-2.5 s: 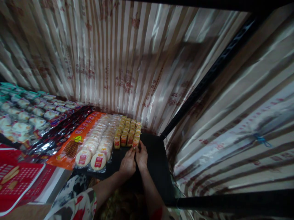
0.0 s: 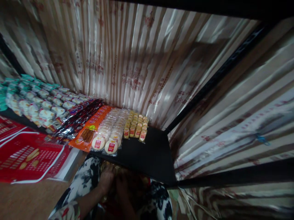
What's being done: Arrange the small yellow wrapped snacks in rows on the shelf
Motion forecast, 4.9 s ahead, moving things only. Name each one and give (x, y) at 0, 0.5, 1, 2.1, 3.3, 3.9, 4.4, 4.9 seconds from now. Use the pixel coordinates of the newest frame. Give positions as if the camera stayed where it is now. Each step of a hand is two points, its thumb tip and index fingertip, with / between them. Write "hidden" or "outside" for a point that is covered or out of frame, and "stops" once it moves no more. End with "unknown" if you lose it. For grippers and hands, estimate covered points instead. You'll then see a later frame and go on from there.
small yellow wrapped snack: hidden (124, 178) (130, 175) (138, 138) (138, 135) stops
left hand: (112, 174)/(117, 171) (122, 182)/(125, 181) (124, 178)/(126, 173) (135, 144)/(135, 141) (135, 142)/(137, 139) (135, 142)/(137, 138) (130, 164)/(136, 162) (110, 174)/(112, 167)
right hand: (116, 174)/(115, 174) (127, 180)/(128, 178) (135, 172)/(137, 167) (140, 146)/(140, 138) (142, 147)/(141, 138) (143, 147)/(140, 139) (141, 149)/(140, 144) (116, 177)/(113, 171)

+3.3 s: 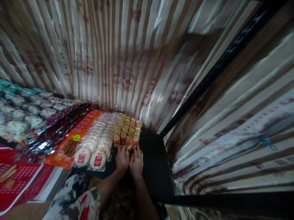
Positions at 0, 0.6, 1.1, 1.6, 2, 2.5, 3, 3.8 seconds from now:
small yellow wrapped snack: hidden hidden hidden hidden hidden hidden (106, 203) (145, 164)
left hand: (126, 150)/(128, 147) (126, 151)/(129, 146) (119, 180)/(126, 177) (97, 193)/(100, 183) (97, 181)/(102, 180) (99, 182)/(105, 178) (107, 200)/(113, 194) (138, 171)/(142, 161)
right hand: (134, 156)/(133, 145) (135, 156)/(132, 146) (131, 161)/(130, 154) (103, 197)/(100, 189) (99, 190)/(101, 184) (103, 192)/(99, 190) (111, 202)/(110, 191) (144, 165)/(144, 158)

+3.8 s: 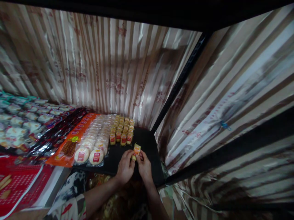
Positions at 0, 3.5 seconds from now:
small yellow wrapped snack: (136, 151) (134, 125)
left hand: (133, 160)/(136, 152) (105, 213)/(111, 214)
right hand: (138, 155)/(138, 150) (112, 200)/(108, 197)

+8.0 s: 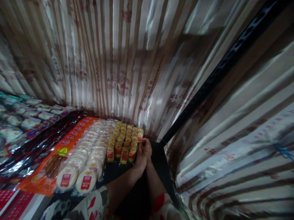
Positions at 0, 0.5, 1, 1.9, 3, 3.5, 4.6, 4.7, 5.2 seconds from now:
small yellow wrapped snack: hidden hidden hidden hidden outside (136, 187) (140, 141) stops
right hand: (141, 143)/(141, 141) (142, 144)/(142, 141) (143, 165)/(142, 159) outside outside (138, 203)/(138, 192) (142, 149)/(142, 144) (142, 149)/(140, 146) (143, 154)/(140, 149)

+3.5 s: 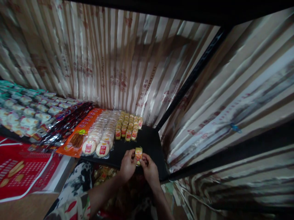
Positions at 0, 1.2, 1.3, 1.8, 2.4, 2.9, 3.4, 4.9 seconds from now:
small yellow wrapped snack: (138, 155) (140, 128) stops
left hand: (135, 158)/(136, 151) (150, 131)/(150, 128) (152, 131)/(152, 128) (152, 134)/(154, 130) (140, 167)/(143, 164) (119, 189)/(122, 186) (116, 187)/(118, 181) (138, 154)/(140, 144)
right hand: (140, 159)/(140, 155) (142, 131)/(142, 128) (142, 132)/(141, 129) (143, 134)/(141, 131) (140, 165)/(135, 158) (129, 183)/(126, 179) (128, 180)/(126, 178) (141, 158)/(140, 153)

